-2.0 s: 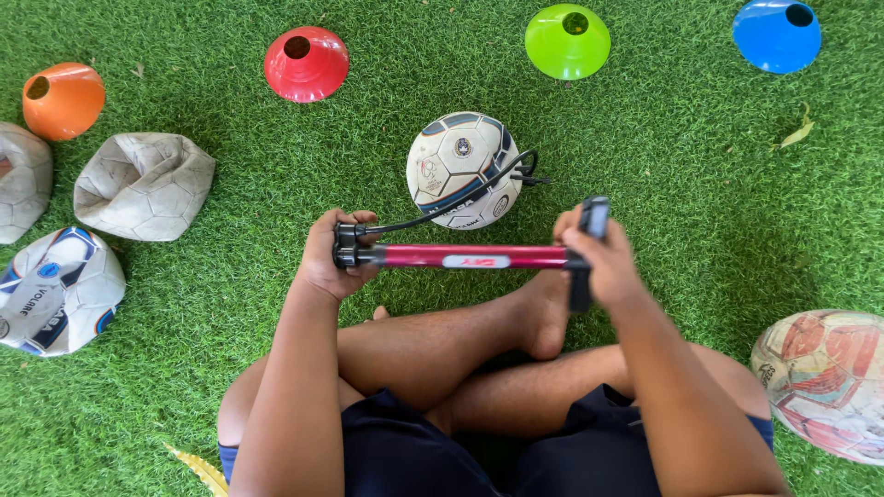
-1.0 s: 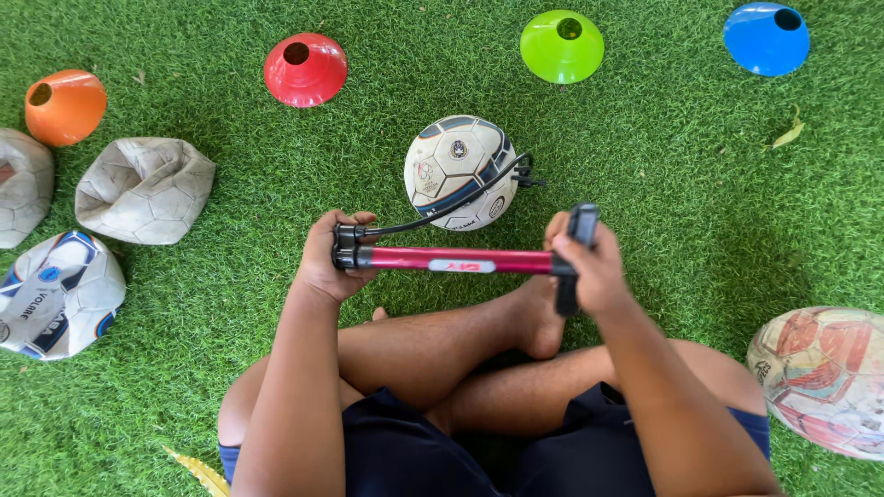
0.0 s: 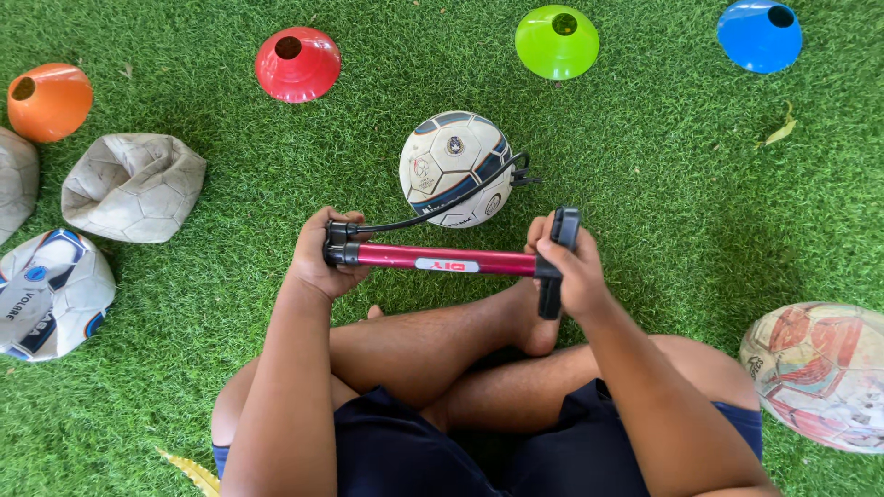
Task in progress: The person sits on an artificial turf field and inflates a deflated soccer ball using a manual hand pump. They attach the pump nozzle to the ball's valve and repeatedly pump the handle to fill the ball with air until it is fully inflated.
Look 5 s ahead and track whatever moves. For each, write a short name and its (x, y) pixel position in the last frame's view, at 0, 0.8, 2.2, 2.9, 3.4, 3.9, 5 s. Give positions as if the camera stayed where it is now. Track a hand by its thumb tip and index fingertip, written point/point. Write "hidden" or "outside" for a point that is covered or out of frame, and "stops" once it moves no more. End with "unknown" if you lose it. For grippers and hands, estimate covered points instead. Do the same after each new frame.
red and black hand pump: (445, 260) (459, 253) (464, 251) (448, 262) (508, 240) (447, 263) (438, 269)
left hand: (346, 219)/(361, 220) (338, 217)/(353, 220) (341, 216)/(357, 212) (342, 221)/(350, 230) (320, 214)/(327, 213) (336, 221)/(350, 223) (335, 225)/(350, 227)
right hand: (545, 241)/(548, 249) (565, 228)/(565, 235) (573, 226)/(573, 229) (544, 239)/(543, 248) (660, 200)/(650, 206) (550, 243)/(551, 248) (531, 253)/(533, 260)

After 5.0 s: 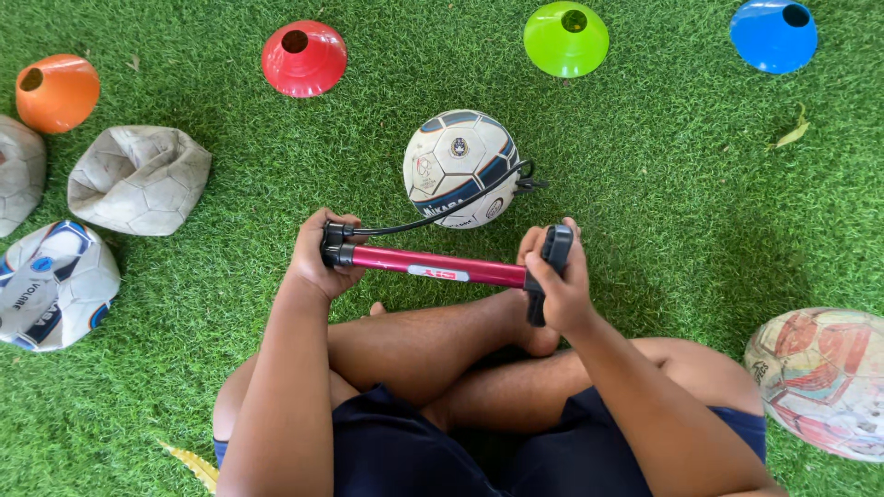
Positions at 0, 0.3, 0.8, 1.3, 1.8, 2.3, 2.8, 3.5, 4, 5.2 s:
red and black hand pump: (439, 266) (477, 238) (456, 247) (490, 232) (453, 243) (499, 241) (455, 257) (497, 236) (448, 258) (498, 241)
left hand: (337, 221)/(352, 223) (332, 211)/(348, 210) (330, 216)/(342, 220) (324, 206)/(340, 205) (327, 204)/(348, 211) (326, 196)/(347, 208) (338, 205)/(355, 215) (325, 198)/(335, 215) (352, 205)/(347, 227) (348, 200)/(347, 224)
right hand: (533, 251)/(535, 258) (601, 203)/(597, 210) (560, 217)/(560, 227) (636, 194)/(627, 198) (555, 212)/(559, 220) (649, 210)/(643, 210) (556, 242)/(557, 244) (644, 204)/(637, 211) (541, 242)/(545, 248) (633, 207)/(632, 213)

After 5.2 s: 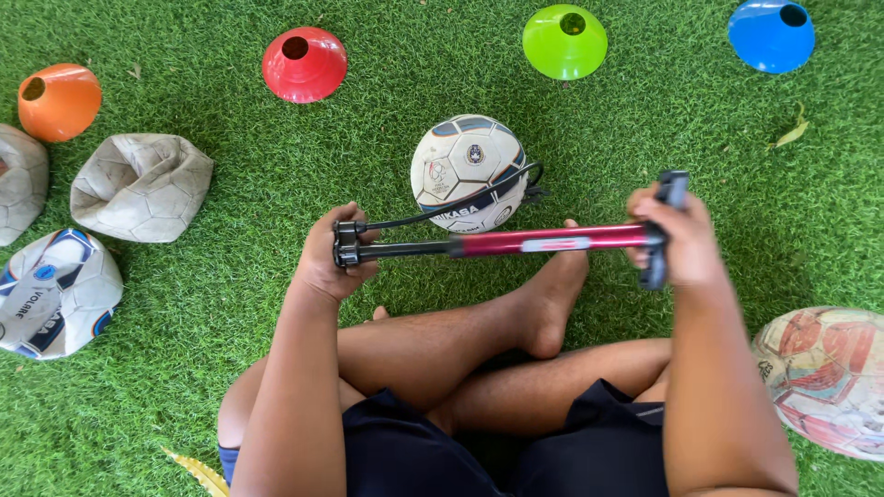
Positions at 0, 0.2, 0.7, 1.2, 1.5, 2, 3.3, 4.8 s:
red and black hand pump: (504, 243) (523, 241) (452, 263) (518, 238) (475, 249) (502, 240) (510, 242) (472, 265)
left hand: (354, 203)/(352, 226) (333, 196)/(338, 225) (351, 214)/(351, 229) (337, 203)/(334, 217) (346, 206)/(348, 227) (341, 194)/(343, 218) (337, 208)/(346, 222) (371, 234)/(377, 237)
right hand: (639, 208)/(638, 214) (677, 203)/(676, 211) (542, 240)/(545, 245) (674, 204)/(665, 207) (591, 222)/(590, 230) (644, 206)/(638, 213) (664, 204)/(658, 217) (567, 233)/(576, 244)

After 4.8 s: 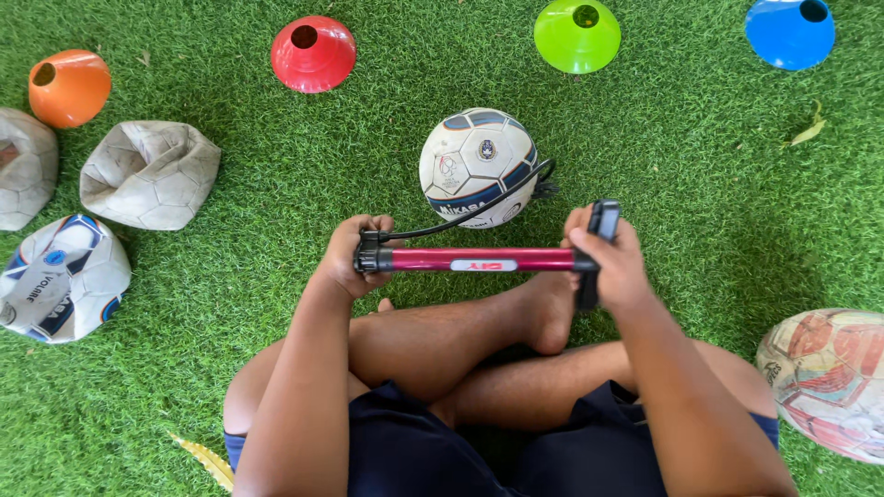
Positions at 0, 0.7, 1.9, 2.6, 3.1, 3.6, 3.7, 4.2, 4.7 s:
red and black hand pump: (479, 260) (476, 253) (459, 267) (498, 248) (484, 255) (491, 248) (474, 252) (494, 247) (488, 243)
left hand: (379, 227)/(384, 230) (354, 225)/(359, 229) (363, 226)/(371, 228) (351, 222)/(361, 224) (373, 222)/(384, 225) (346, 219)/(356, 223) (348, 221)/(357, 224) (350, 208)/(359, 218) (355, 196)/(368, 218)
right hand: (576, 229)/(585, 241) (589, 220)/(592, 230) (555, 249)/(556, 260) (638, 209)/(630, 223) (594, 222)/(589, 226) (625, 210)/(620, 224) (593, 217)/(593, 230) (629, 208)/(627, 214) (620, 207)/(610, 219)

